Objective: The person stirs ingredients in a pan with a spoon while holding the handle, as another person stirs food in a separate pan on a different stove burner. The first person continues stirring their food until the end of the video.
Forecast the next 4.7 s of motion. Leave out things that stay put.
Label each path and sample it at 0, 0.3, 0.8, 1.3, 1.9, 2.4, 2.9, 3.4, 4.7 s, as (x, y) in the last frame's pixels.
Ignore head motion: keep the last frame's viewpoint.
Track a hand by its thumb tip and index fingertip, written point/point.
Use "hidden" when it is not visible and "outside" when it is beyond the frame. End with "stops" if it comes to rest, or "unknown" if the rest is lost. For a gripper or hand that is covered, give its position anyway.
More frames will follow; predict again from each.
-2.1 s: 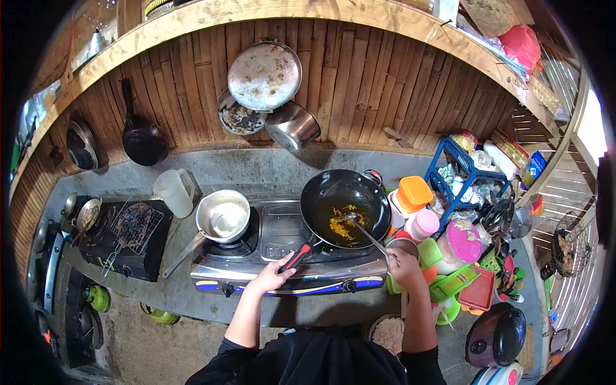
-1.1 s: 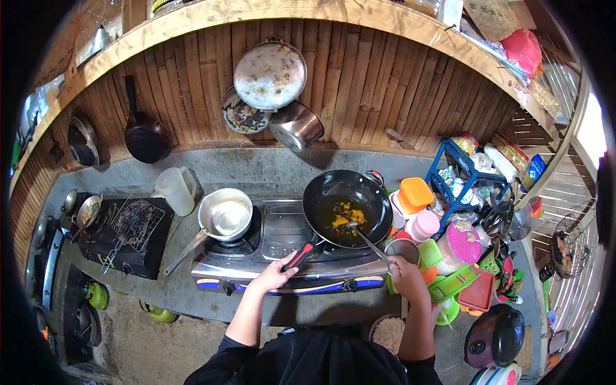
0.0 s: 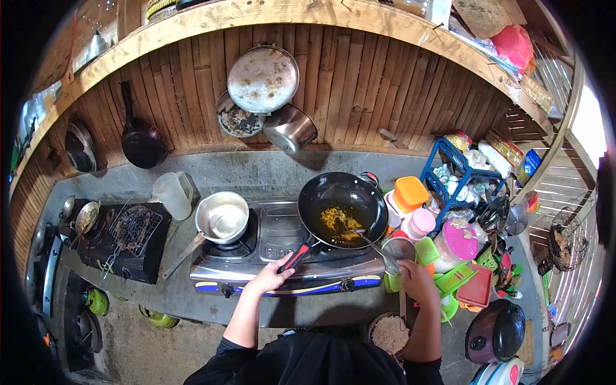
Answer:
long metal spoon: (377, 248) (384, 250) (372, 246) (358, 225) (377, 246) (389, 257) (364, 250) (363, 233) (371, 237)
right hand: (403, 269)/(401, 264) (412, 274)/(412, 268) (394, 271)/(394, 264) (374, 244)/(374, 239) (398, 269)/(398, 261) (412, 281)/(412, 273) (381, 273)/(381, 263) (375, 253)/(376, 244) (385, 263)/(386, 254)

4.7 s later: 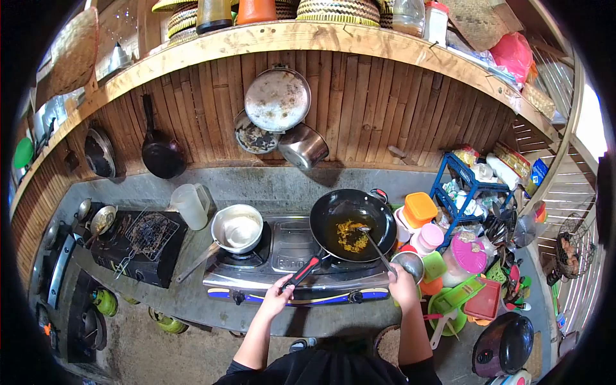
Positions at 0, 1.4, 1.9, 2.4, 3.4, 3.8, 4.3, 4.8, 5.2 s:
long metal spoon: (377, 249) (386, 266) (376, 247) (378, 244) (394, 260) (394, 257) (389, 258) (373, 238) (376, 246)
right hand: (391, 274)/(392, 265) (405, 288)/(405, 279) (389, 269)/(390, 262) (391, 265)/(393, 257) (420, 276)/(418, 271) (422, 275)/(420, 268) (413, 277)/(412, 269) (388, 260)/(389, 253) (394, 265)/(394, 258)

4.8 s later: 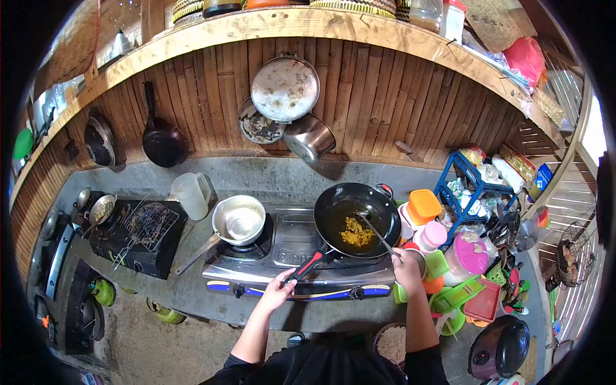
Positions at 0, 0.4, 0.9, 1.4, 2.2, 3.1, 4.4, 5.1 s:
long metal spoon: (378, 235) (382, 243) (391, 262) (391, 263) (379, 236) (403, 261) (380, 250) (397, 264)
right hand: (393, 257)/(394, 250) (398, 263)/(399, 255) (416, 283)/(415, 275) (414, 283)/(414, 275) (392, 254)/(392, 248) (425, 276)/(424, 269) (398, 270)/(398, 262) (421, 282)/(419, 276)

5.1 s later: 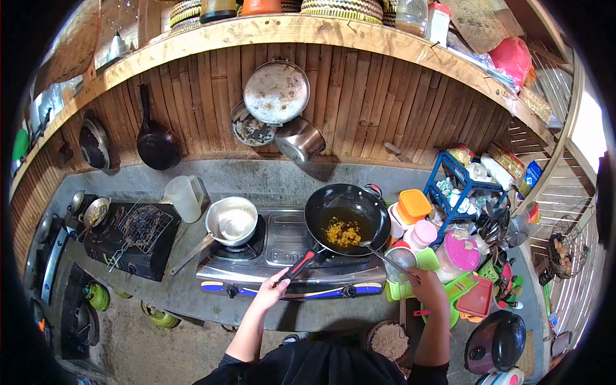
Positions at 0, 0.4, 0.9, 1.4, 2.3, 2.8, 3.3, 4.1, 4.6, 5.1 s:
long metal spoon: (387, 260) (373, 246) (367, 237) (374, 256) (366, 255) (362, 239) (376, 256) (374, 241) (363, 240) (375, 256)
right hand: (411, 277)/(409, 271) (390, 266)/(389, 258) (381, 257)/(381, 251) (396, 276)/(396, 268) (384, 278)/(385, 270) (376, 260)/(377, 253) (398, 277)/(397, 270) (389, 259)/(388, 253) (379, 257)/(379, 251) (396, 276)/(395, 269)

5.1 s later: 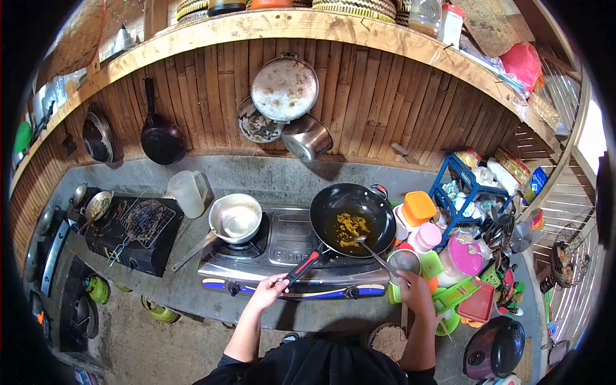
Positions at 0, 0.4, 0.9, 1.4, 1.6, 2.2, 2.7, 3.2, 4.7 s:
long metal spoon: (380, 259) (385, 263) (366, 249) (369, 236) (373, 242) (388, 258) (377, 251) (376, 236) (371, 252)
right hand: (401, 280)/(400, 272) (408, 285)/(407, 278) (382, 271)/(382, 264) (383, 257)/(384, 251) (387, 263)/(387, 257) (410, 277)/(409, 270) (396, 273)/(394, 265) (390, 258)/(390, 252) (388, 277)/(387, 269)

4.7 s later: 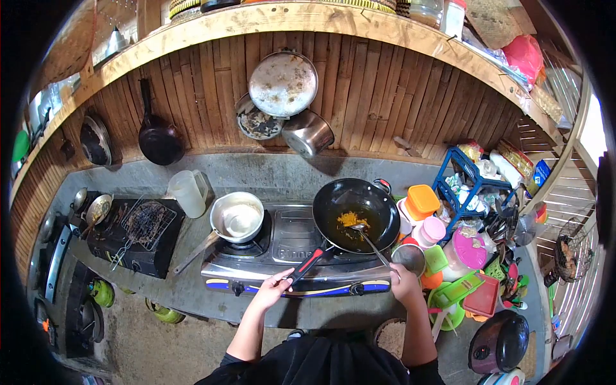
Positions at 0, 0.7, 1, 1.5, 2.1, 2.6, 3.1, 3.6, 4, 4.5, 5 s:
long metal spoon: (375, 248) (372, 234) (381, 247) (397, 256) (382, 242) (380, 231) (385, 248) (394, 259) (376, 249) (375, 229) (386, 246)
right hand: (393, 273)/(392, 266) (387, 256)/(387, 249) (400, 270)/(398, 263) (421, 279)/(420, 273) (402, 264)/(402, 259) (394, 251)/(394, 244) (403, 273)/(404, 264) (417, 283)/(418, 275) (395, 274)/(395, 267) (388, 253)/(388, 245) (403, 270)/(403, 261)

